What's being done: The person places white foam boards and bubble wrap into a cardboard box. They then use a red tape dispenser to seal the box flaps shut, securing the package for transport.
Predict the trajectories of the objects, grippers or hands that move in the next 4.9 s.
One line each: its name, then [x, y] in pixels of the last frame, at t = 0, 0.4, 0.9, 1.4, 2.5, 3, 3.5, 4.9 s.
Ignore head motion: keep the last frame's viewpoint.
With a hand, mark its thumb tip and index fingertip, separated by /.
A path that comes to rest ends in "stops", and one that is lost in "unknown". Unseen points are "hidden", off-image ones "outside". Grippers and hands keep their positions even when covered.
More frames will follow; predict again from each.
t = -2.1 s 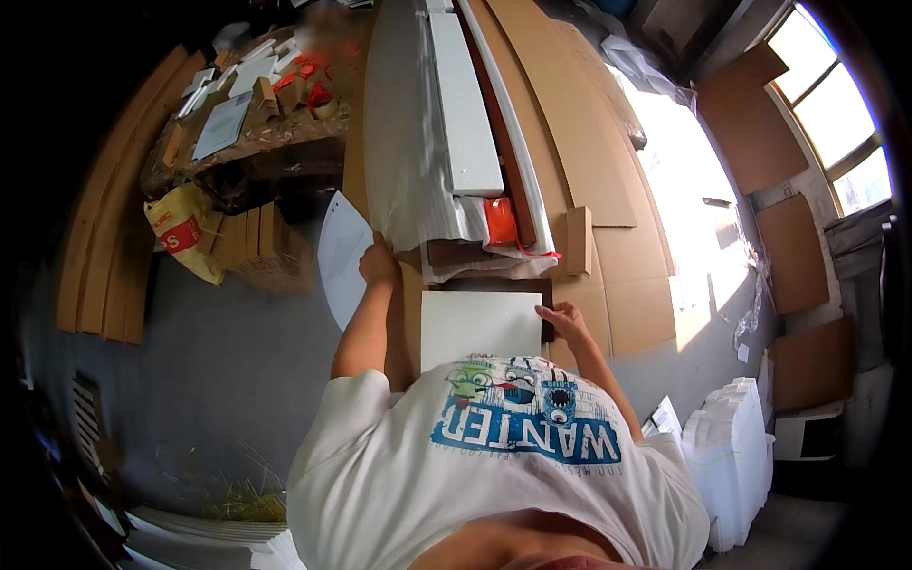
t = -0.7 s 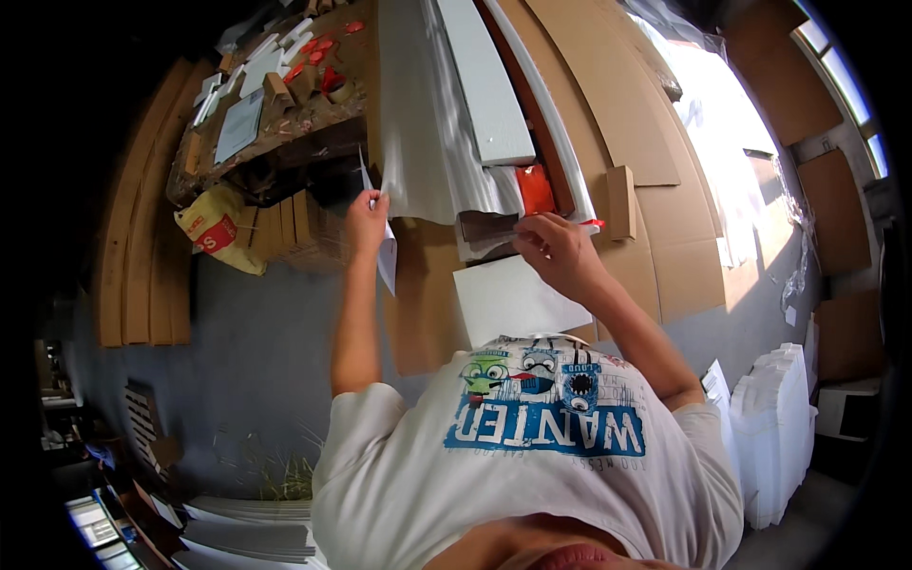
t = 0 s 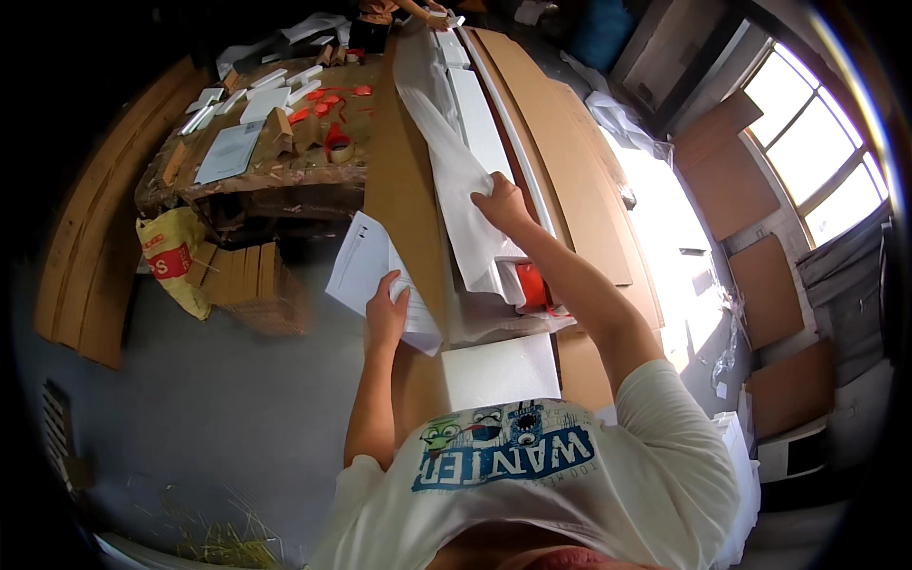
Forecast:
printed paper instruction sheet: [370, 278] [359, 304] [326, 305] [341, 315] [344, 315] [346, 311] [362, 144] [450, 166]
translucent white foam wrap: [459, 185] [455, 201] [414, 222] [434, 209] [436, 208] [449, 195] [465, 207] [446, 244]
left hand: [406, 288]/[396, 270] [408, 314]/[385, 297] [364, 322]/[353, 312] [385, 321]/[375, 317] [391, 322]/[381, 317] [391, 318]/[383, 316] [350, 133]/[351, 126] [409, 173]/[398, 163]
right hand: [476, 195]/[490, 182] [479, 212]/[483, 219] [431, 218]/[436, 222] [465, 226]/[466, 239] [474, 231]/[477, 244] [482, 221]/[481, 232] [517, 229]/[512, 238] [518, 246]/[512, 250]

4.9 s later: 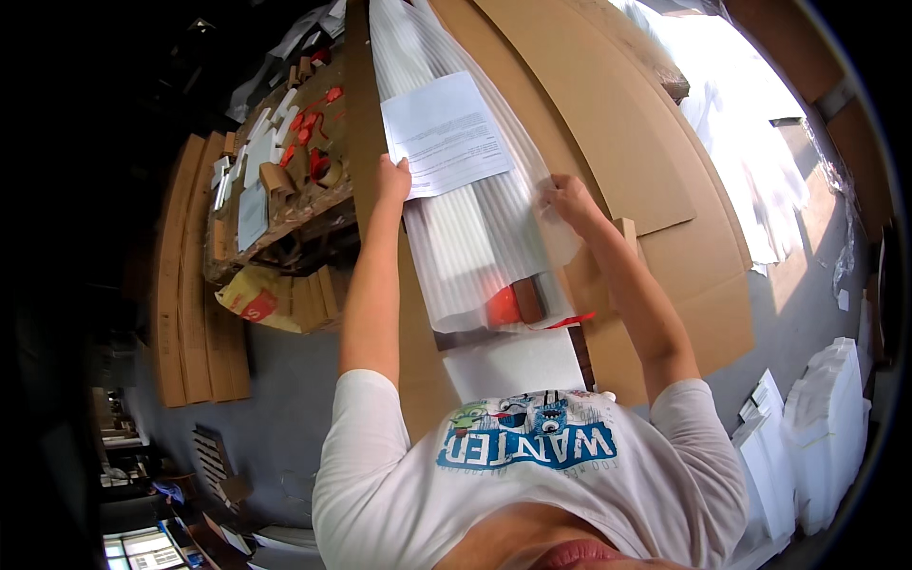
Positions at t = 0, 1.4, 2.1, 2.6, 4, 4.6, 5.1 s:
printed paper instruction sheet: [443, 135] [442, 136] [409, 165] hidden hidden hidden hidden
long flat cardboard sheet: [598, 107] [595, 74] [473, 136] [455, 220] hidden hidden hidden
cardboard corner protector: [626, 238] [626, 238] [626, 238] [599, 247] [419, 284] hidden hidden
left hand: [407, 160]/[394, 155] [447, 149]/[429, 135] [423, 216]/[422, 220] [439, 262]/[405, 239] [469, 569]/[477, 569] outside outside
right hand: [543, 189]/[541, 195] [670, 126]/[660, 120] [551, 174]/[550, 155] [583, 198]/[614, 187] [446, 468]/[446, 466] [348, 539]/[350, 535] [350, 524]/[354, 516]

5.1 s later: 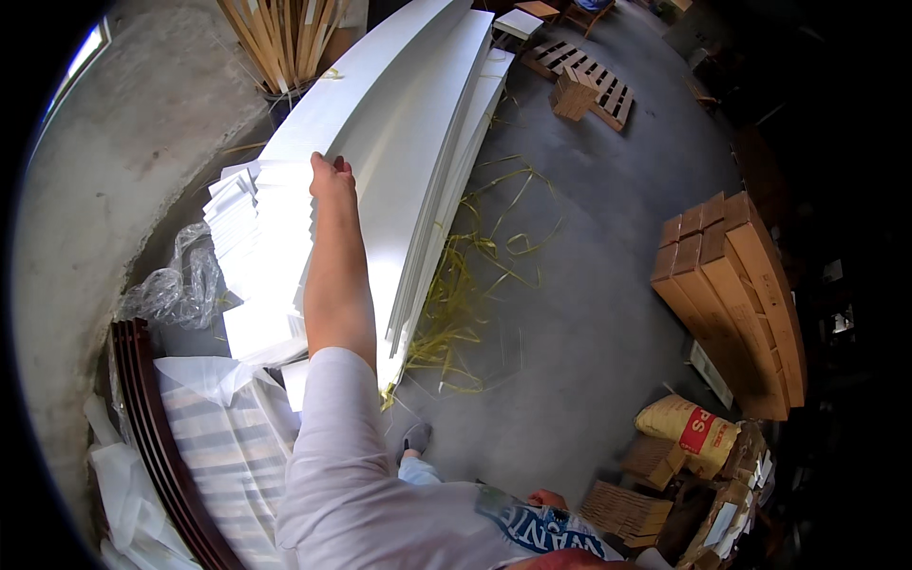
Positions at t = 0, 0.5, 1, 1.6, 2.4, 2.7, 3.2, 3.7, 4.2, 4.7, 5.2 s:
long white foam board: [356, 85] [342, 100] [329, 168] [370, 160] [566, 276] [556, 276] [438, 207] [522, 193] [555, 277] [459, 301] [478, 277]
long white foam board: hidden hidden hidden hidden hidden hidden hidden hidden hidden [322, 319] [338, 244]
long white foam board: hidden hidden hidden hidden hidden hidden hidden hidden hidden [324, 254] [238, 142]
left hand: [313, 152]/[323, 161] [322, 165]/[327, 177] [326, 233]/[337, 237] [367, 261]/[351, 229] [332, 228]/[330, 199] [336, 227]/[335, 197] [389, 284]/[386, 248] [476, 255]/[476, 215] [531, 355]/[526, 347] [312, 249]/[309, 234] [300, 340]/[267, 340]
right hand: [528, 500]/[529, 499] [509, 456]/[509, 450] [416, 326]/[415, 323] [386, 177]/[389, 182] [648, 425]/[651, 385] [624, 466]/[630, 434] [452, 311]/[454, 278] [544, 286]/[555, 248] [591, 394]/[604, 364] [482, 379]/[474, 379] [500, 384]/[493, 386]

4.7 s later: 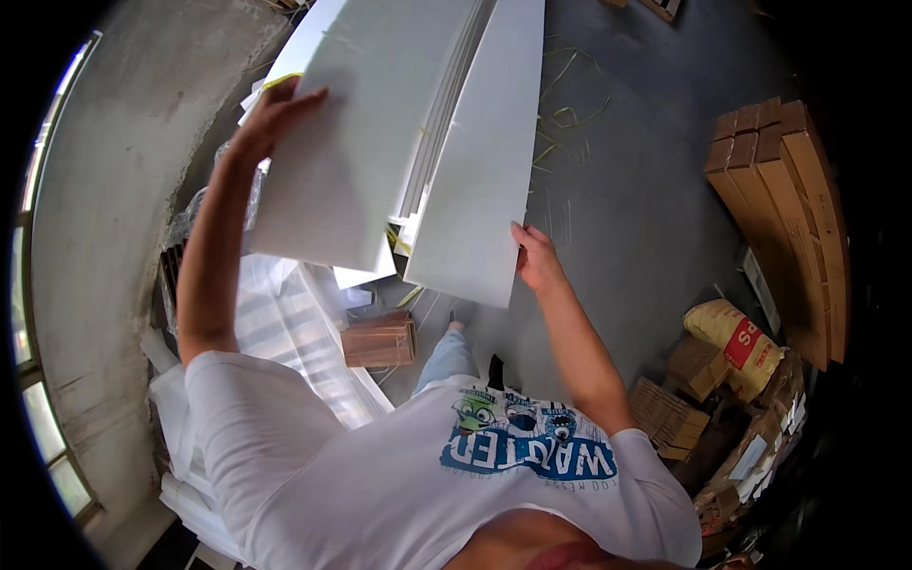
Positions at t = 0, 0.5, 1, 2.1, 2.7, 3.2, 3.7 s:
long white foam board: [487, 142] [514, 131] [601, 208] outside outside outside outside
long white foam board: [342, 157] [372, 113] [520, 121] outside outside outside outside
long white foam board: [356, 121] [259, 45] [259, 45] hidden hidden hidden hidden
left hand: [327, 91]/[327, 85] [338, 207]/[307, 213] [471, 281]/[460, 266] outside outside [638, 565]/[646, 561] outside
right hand: [514, 222]/[506, 224] [538, 238]/[531, 242] [621, 327]/[615, 318] outside outside outside outside

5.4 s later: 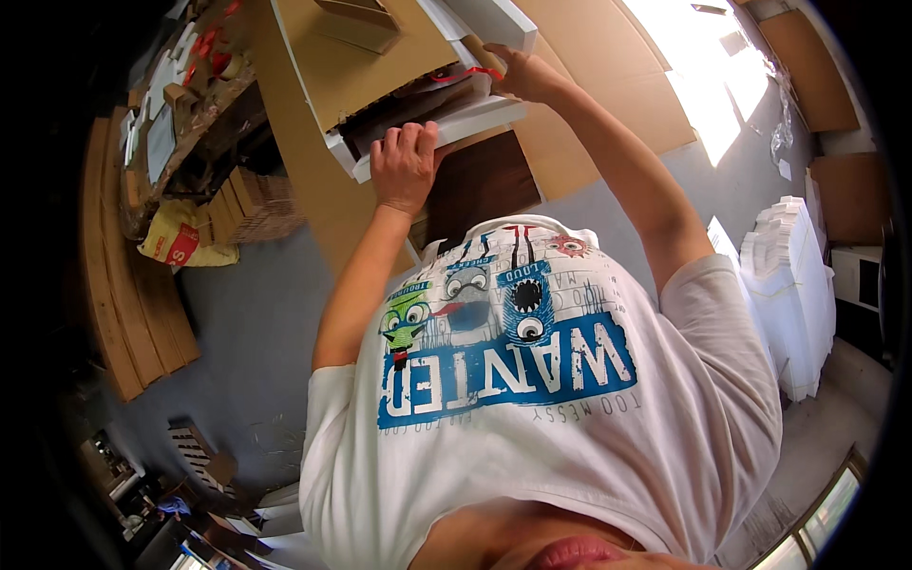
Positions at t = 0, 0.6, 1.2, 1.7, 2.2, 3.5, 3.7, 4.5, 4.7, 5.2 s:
small white rectangular foam board: [446, 130] [408, 114] [406, 115] [402, 119] [392, 111] [394, 114] [390, 115] [402, 100] [402, 105] [394, 104]
cardboard corner protector: [359, 11] [359, 11] hidden hidden hidden [352, 1] outside [498, 87] [495, 84] [489, 77]
large unfolded cardboard box: [577, 71] [577, 71] [565, 109] [540, 125] [562, 106] [559, 74] stops
red ribbon strip: [473, 73] [470, 57] [470, 51] [465, 49] [460, 47] [496, 55] [501, 56] [479, 55] [485, 58] [495, 37]
left hand: [434, 145]/[429, 127] [444, 94]/[440, 54] [467, 63]/[461, 57] [459, 65]/[454, 64] [459, 60]/[453, 55] [471, 74]/[467, 64] [465, 73]/[462, 64] [459, 67]/[458, 64] [468, 64]/[464, 63] [471, 57]/[469, 55]
right hand: [495, 87]/[496, 70] [476, 62]/[483, 52] [502, 160]/[490, 134] [511, 207]/[507, 193] [482, 104]/[491, 84] [388, 24]/[402, 11] outside [497, 67]/[495, 59] [491, 71]/[492, 67] [486, 109]/[484, 73]

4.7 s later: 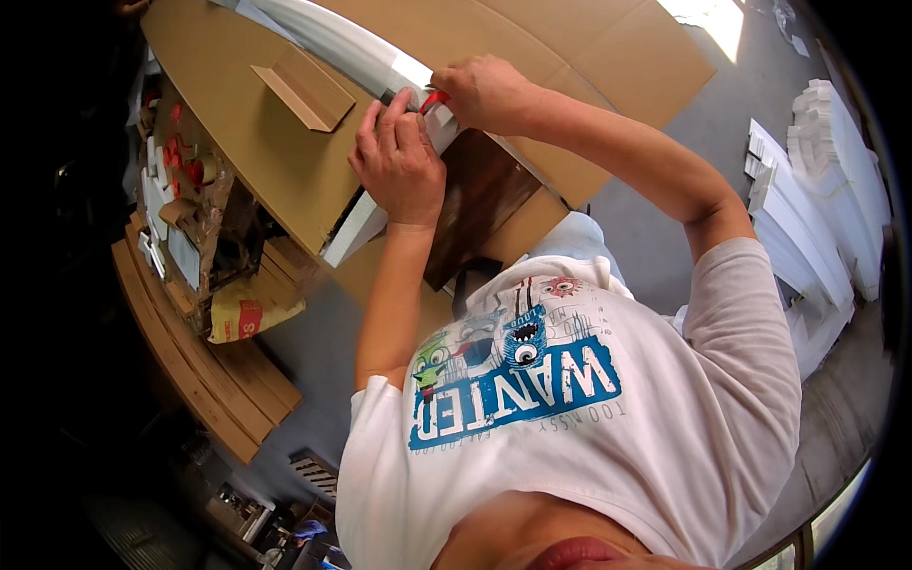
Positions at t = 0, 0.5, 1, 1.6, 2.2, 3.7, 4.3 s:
large unfolded cardboard box: [534, 57] [534, 57] [534, 57] [538, 126] [545, 81] [495, 58] outside
red ribbon strip: [433, 100] [432, 64] [462, 93] [450, 88] [456, 90] [451, 105] [455, 94]
left hand: [418, 117]/[414, 116] [418, 103]/[415, 99] [453, 110]/[430, 78] [446, 116]/[425, 80] [455, 117]/[428, 77] [442, 150]/[420, 92] [451, 143]/[421, 87]
right hand: [452, 98]/[451, 90] [469, 135]/[448, 92] [455, 143]/[464, 111] [537, 224]/[547, 199] [482, 106]/[471, 121] [664, 15]/[680, 17] outside

